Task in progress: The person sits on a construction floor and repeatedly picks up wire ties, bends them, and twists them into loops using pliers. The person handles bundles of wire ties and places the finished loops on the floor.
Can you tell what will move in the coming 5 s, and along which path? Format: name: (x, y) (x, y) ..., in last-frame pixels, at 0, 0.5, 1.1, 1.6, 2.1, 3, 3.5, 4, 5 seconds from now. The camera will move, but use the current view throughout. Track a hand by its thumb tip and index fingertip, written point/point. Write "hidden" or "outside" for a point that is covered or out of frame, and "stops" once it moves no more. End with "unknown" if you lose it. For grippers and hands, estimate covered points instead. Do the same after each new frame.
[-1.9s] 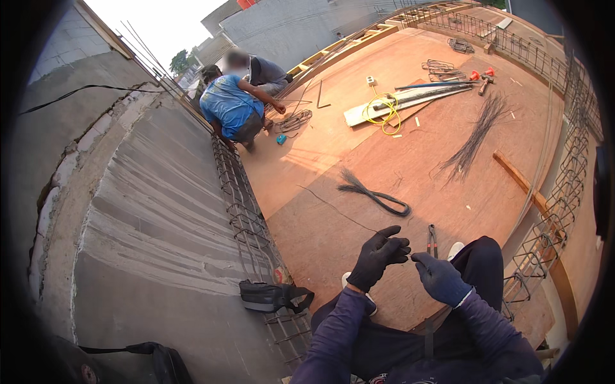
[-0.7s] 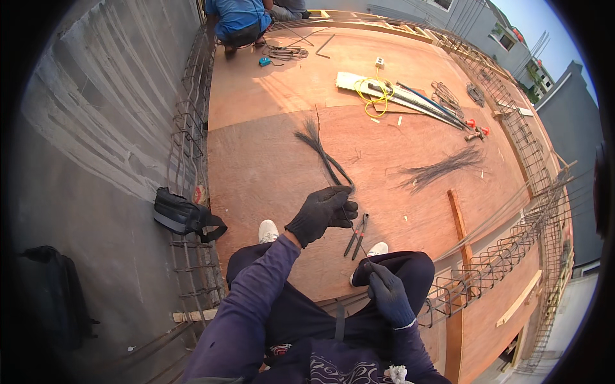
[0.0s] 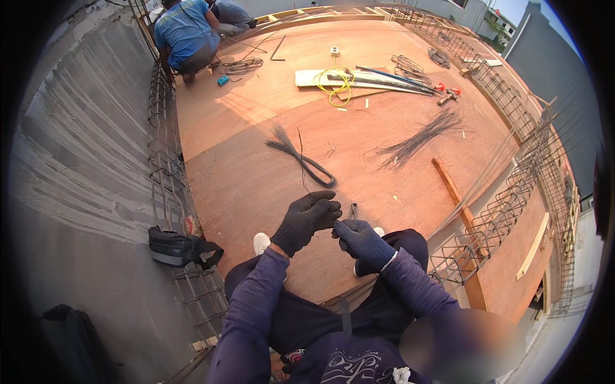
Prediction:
single thin tie wire: (311, 195) (306, 195) (295, 197) (297, 193) (293, 201) (286, 212) (293, 203) (300, 196) (297, 189)
left hand: (327, 200)/(332, 195) (307, 187)/(312, 185) (292, 184)/(300, 182) (300, 188)/(301, 177) (276, 179)/(278, 169) (248, 179)/(255, 166) (264, 177)/(273, 170) (296, 185)/(302, 184) (295, 184)/(300, 181)
right hand: (336, 224)/(336, 240) (337, 227)/(342, 242) (328, 237)/(334, 244) (338, 249)/(337, 247) (340, 255)/(336, 252) (339, 256)/(346, 275) (336, 242)/(335, 261) (329, 241)/(331, 257) (340, 232)/(339, 227)

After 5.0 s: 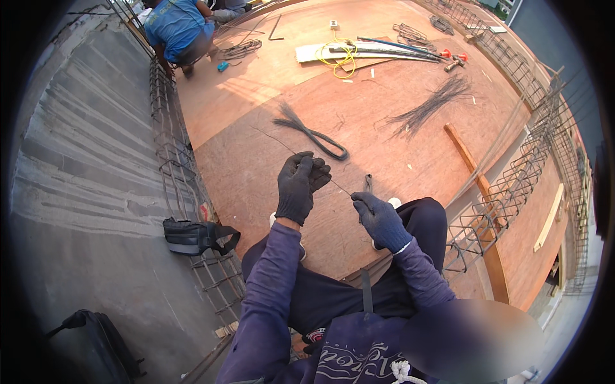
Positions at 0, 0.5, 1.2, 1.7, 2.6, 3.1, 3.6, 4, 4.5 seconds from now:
single thin tie wire: (307, 162) (316, 153) (305, 154) (303, 160) (293, 160) (306, 159) (307, 157) (324, 159) (315, 153)
left hand: (305, 157)/(310, 153) (333, 171)/(341, 169) (310, 159)/(316, 156) (317, 169)/(321, 165) (302, 160)/(303, 157) (327, 169)/(331, 168) (334, 173)/(335, 166) (352, 184)/(353, 179) (340, 173)/(342, 169)
right hand: (356, 204)/(354, 198) (360, 213)/(358, 203) (375, 220)/(373, 213) (371, 222)/(367, 210) (370, 218)/(366, 205) (371, 215)/(371, 204) (377, 215)/(377, 208) (371, 211)/(372, 204) (377, 217)/(376, 212)

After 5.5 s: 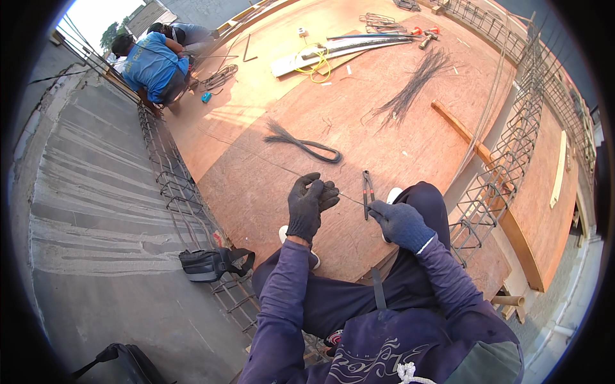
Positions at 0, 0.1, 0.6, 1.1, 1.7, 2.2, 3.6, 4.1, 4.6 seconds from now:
single thin tie wire: (288, 171) (290, 172) (293, 171) (298, 178) (288, 165) (319, 184) (311, 180) (300, 180) (306, 193)
left hand: (319, 180)/(318, 175) (319, 180)/(318, 176) (321, 179)/(322, 176) (300, 174)/(303, 167) (317, 172)/(320, 168) (317, 182)/(321, 172) (324, 182)/(322, 175) (319, 181)/(317, 170) (282, 170)/(282, 162)
right hand: (371, 214)/(374, 210) (372, 214)/(373, 209) (367, 215)/(369, 211) (406, 226)/(403, 217) (385, 222)/(380, 215) (384, 232)/(381, 222) (401, 193)/(395, 195) (366, 215)/(357, 216) (401, 271)/(392, 271)

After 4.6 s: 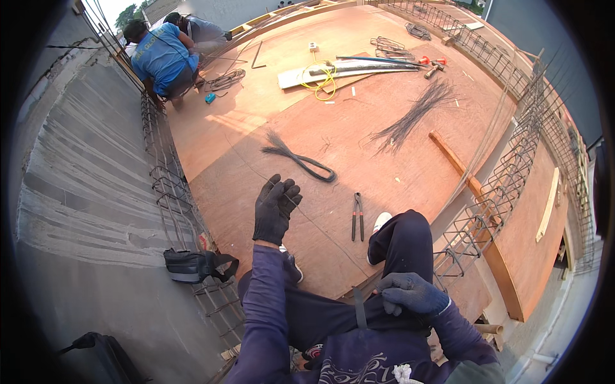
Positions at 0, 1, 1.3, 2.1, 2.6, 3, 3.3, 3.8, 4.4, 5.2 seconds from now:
folded bundle of tie wires: (301, 160) (301, 160) (301, 160) (304, 165) (305, 174) (279, 189) (265, 191) (275, 202) (292, 161) (307, 127)
left hand: (278, 184)/(279, 176) (344, 219)/(335, 207) (367, 219)/(363, 207) (327, 193)/(317, 179) (263, 172)/(298, 162) (242, 165)/(263, 160) (240, 164)/(260, 164) (255, 166)/(267, 172) (278, 153)/(283, 160) (286, 136)/(274, 146)
right hand: (385, 293)/(375, 293) (377, 164)/(385, 164) (356, 211)/(358, 203) (305, 175)/(315, 176) (364, 171)/(353, 191) (362, 191)/(351, 195) (331, 232)/(330, 193) (324, 239)/(324, 219) (369, 185)/(364, 187) (365, 167)/(365, 169)

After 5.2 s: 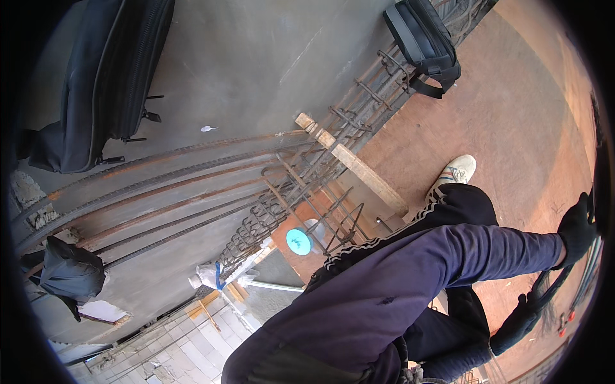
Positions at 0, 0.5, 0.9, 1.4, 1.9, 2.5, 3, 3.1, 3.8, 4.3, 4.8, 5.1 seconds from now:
folded bundle of tie wires: (582, 235) (590, 242) (577, 270) (575, 275) (577, 264) (567, 286) (556, 286) (560, 289) (554, 287) (556, 313) (558, 311) (546, 314)
right hand: (535, 310)/(533, 296) (540, 313)/(543, 303) (536, 329)/(538, 319) (533, 339)/(531, 328) (524, 329)/(529, 321) (488, 292)/(503, 286) (480, 276)/(492, 268) (484, 282)/(495, 274) (488, 288)/(498, 279) (489, 317)/(496, 312) (487, 313)/(497, 308) (477, 306)/(484, 299)

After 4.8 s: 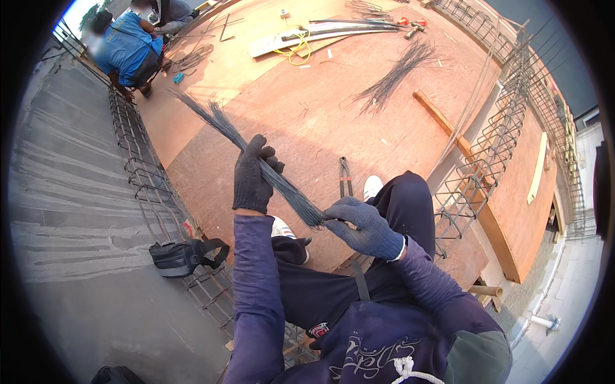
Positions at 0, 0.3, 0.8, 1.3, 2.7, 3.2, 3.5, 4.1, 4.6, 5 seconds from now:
folded bundle of tie wires: (265, 169) (268, 178) (265, 166) (280, 182) (317, 104) (320, 91) (330, 86) (250, 157) (256, 170) (258, 169)
left hand: (258, 138)/(263, 141) (262, 146)/(266, 147) (251, 139)/(259, 143) (271, 151)/(273, 152) unknown
right hand: (330, 226)/(324, 216) (330, 237)/(325, 229) (326, 217)/(322, 211) (335, 224)/(333, 221) (370, 150)/(368, 150) (382, 141)/(380, 141) (390, 133)/(387, 133) (330, 204)/(327, 206) (320, 230)/(317, 225) (322, 231)/(320, 224)

